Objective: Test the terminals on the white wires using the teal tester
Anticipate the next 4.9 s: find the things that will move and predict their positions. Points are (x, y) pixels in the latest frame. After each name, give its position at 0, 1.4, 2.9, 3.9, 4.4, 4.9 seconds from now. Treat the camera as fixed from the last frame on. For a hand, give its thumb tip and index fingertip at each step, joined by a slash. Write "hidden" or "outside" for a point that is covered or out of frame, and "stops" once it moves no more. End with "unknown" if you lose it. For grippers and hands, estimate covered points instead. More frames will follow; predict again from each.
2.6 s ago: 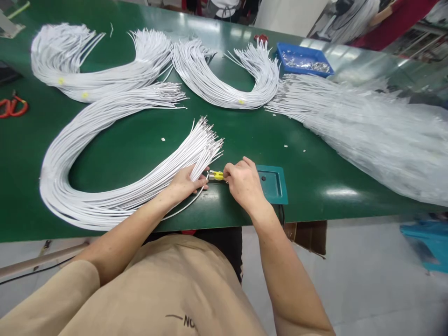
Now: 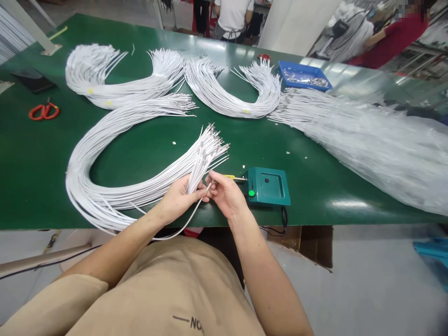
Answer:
bundle of white wires: (99, 205) (105, 203) (108, 196) (107, 196) (109, 202) (104, 209)
left hand: (211, 189)/(205, 188) (208, 188)/(201, 186) (219, 183)/(220, 171) (217, 184)/(216, 175) (213, 185)/(212, 174) (208, 184)/(209, 180)
right hand: (211, 170)/(209, 180) (221, 173)/(212, 171) (231, 175)/(229, 173) (231, 177)/(229, 173) (197, 207)/(195, 211) (195, 211)/(196, 217)

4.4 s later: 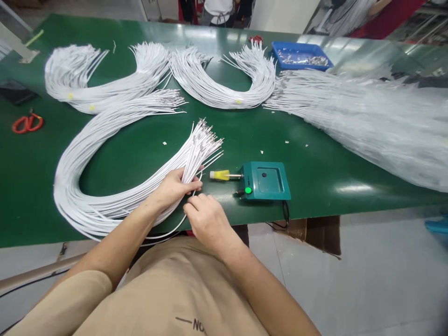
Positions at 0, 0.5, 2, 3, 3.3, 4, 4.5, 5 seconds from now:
bundle of white wires: (91, 215) (83, 224) (73, 224) (79, 219) (79, 218) (84, 214) (89, 212) (89, 211)
left hand: (204, 185)/(204, 173) (197, 185)/(200, 180) (199, 192)/(194, 190) (198, 189)/(200, 175) (200, 190)/(202, 177) (203, 188)/(207, 174) (212, 181)/(209, 171) (211, 182)/(209, 173)
right hand: (190, 210)/(189, 214) (187, 215)/(189, 221) (199, 172)/(196, 182) (202, 176)/(197, 177) (201, 174)/(198, 179) (206, 180)/(203, 187) (228, 176)/(226, 176) (231, 174)/(225, 174)

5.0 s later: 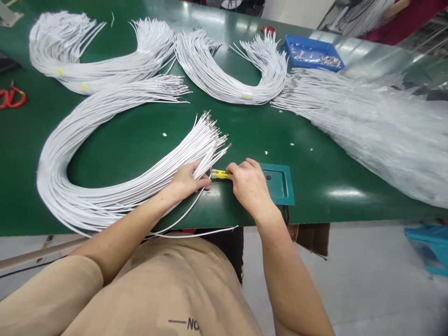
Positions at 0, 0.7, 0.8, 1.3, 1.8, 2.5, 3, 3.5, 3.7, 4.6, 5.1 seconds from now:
bundle of white wires: (77, 206) (74, 216) (72, 217) (64, 228) (55, 226) (57, 222) (63, 218) (73, 211) (77, 208) stops
left hand: (213, 181)/(210, 171) (203, 183)/(201, 176) (201, 180)/(201, 175) (200, 194)/(202, 188) (201, 189)/(192, 189) (202, 191)/(193, 189) (203, 190)/(207, 174) (215, 181)/(213, 169) (215, 178)/(212, 167) stops
right hand: (234, 174)/(228, 174) (181, 215)/(179, 217) (180, 219)/(179, 221) (216, 166)/(217, 170) (203, 179)/(203, 182) (205, 176)/(199, 179) (208, 180)/(203, 185) (232, 175)/(230, 176) (233, 177)/(230, 177) (214, 172)/(215, 177) (234, 176)/(230, 178)

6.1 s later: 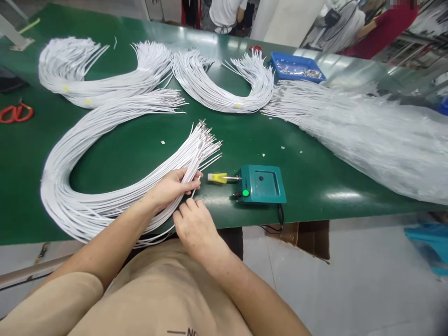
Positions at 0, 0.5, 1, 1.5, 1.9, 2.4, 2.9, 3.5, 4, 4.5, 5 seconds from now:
bundle of white wires: (81, 214) (71, 222) (65, 222) (64, 218) (66, 218) (72, 213) (78, 210) (78, 209) (78, 212) (70, 219) (64, 218)
left hand: (202, 182)/(202, 176) (198, 195)/(200, 183) (199, 194)/(193, 190) (200, 194)/(195, 191) (199, 191)/(198, 178) (205, 186)/(206, 175) (209, 181)/(207, 172) (210, 182)/(207, 173) (203, 182)/(201, 175) (197, 189)/(199, 183) (201, 186)/(195, 187)
right hand: (177, 221)/(177, 224) (197, 183)/(199, 181) (201, 184)/(203, 190) (201, 176)/(197, 186) (199, 182)/(197, 182) (212, 180)/(212, 177) (228, 178)/(225, 179) (221, 176)/(220, 174) (176, 218)/(174, 224) (196, 185)/(198, 187) (202, 178)/(201, 181)

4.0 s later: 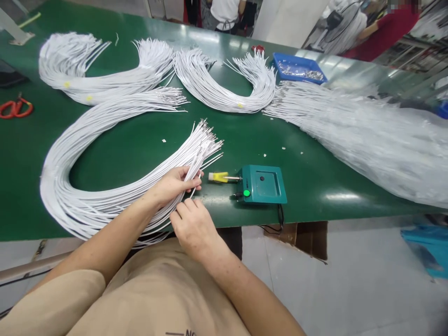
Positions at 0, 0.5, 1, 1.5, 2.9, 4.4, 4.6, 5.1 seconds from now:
bundle of white wires: (79, 209) (71, 215) (65, 215) (62, 213) (74, 206) (66, 212) (59, 217) (56, 217)
yellow test clip: (219, 176) hidden hidden hidden (214, 176) (209, 178) stops
left hand: (205, 181)/(202, 174) (199, 188)/(201, 182) (203, 185)/(196, 185) (203, 187)/(197, 188) (208, 178)/(208, 168) (194, 186)/(198, 176) (191, 184)/(195, 178) (187, 184)/(189, 181)
right hand: (177, 216)/(174, 222) (198, 184)/(199, 186) (204, 177)/(203, 180) (205, 168)/(200, 178) (225, 175)/(224, 176) (180, 203)/(185, 209) (181, 194)/(184, 201) (190, 174)/(195, 179)

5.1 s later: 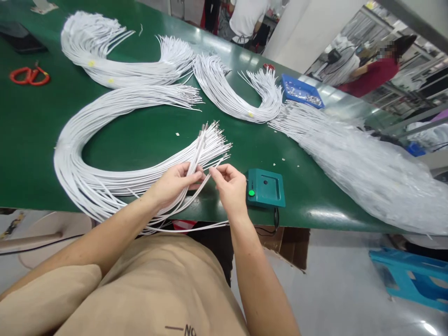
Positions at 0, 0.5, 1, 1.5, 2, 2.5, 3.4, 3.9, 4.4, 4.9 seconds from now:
bundle of white wires: (90, 187) (89, 185) (90, 183) (91, 183) (91, 182) (92, 181) (101, 178) (98, 177) (97, 181) (87, 187)
left hand: (207, 176)/(205, 174) (208, 174)/(205, 169) (214, 180)/(205, 177) (211, 178)/(204, 176) (211, 178)/(204, 177) (210, 178)/(215, 169) (220, 176)/(217, 167) (217, 179)/(217, 170) (215, 175)/(213, 170) (199, 164)/(196, 165)
right hand: (210, 167)/(212, 173) (209, 171)/(209, 177) (212, 167)/(211, 170) (216, 169)/(209, 169) (215, 168)/(210, 170) (213, 174)/(208, 180) (235, 176)/(232, 176) (233, 174)/(232, 171) (193, 203)/(192, 208) (192, 197)/(191, 210)

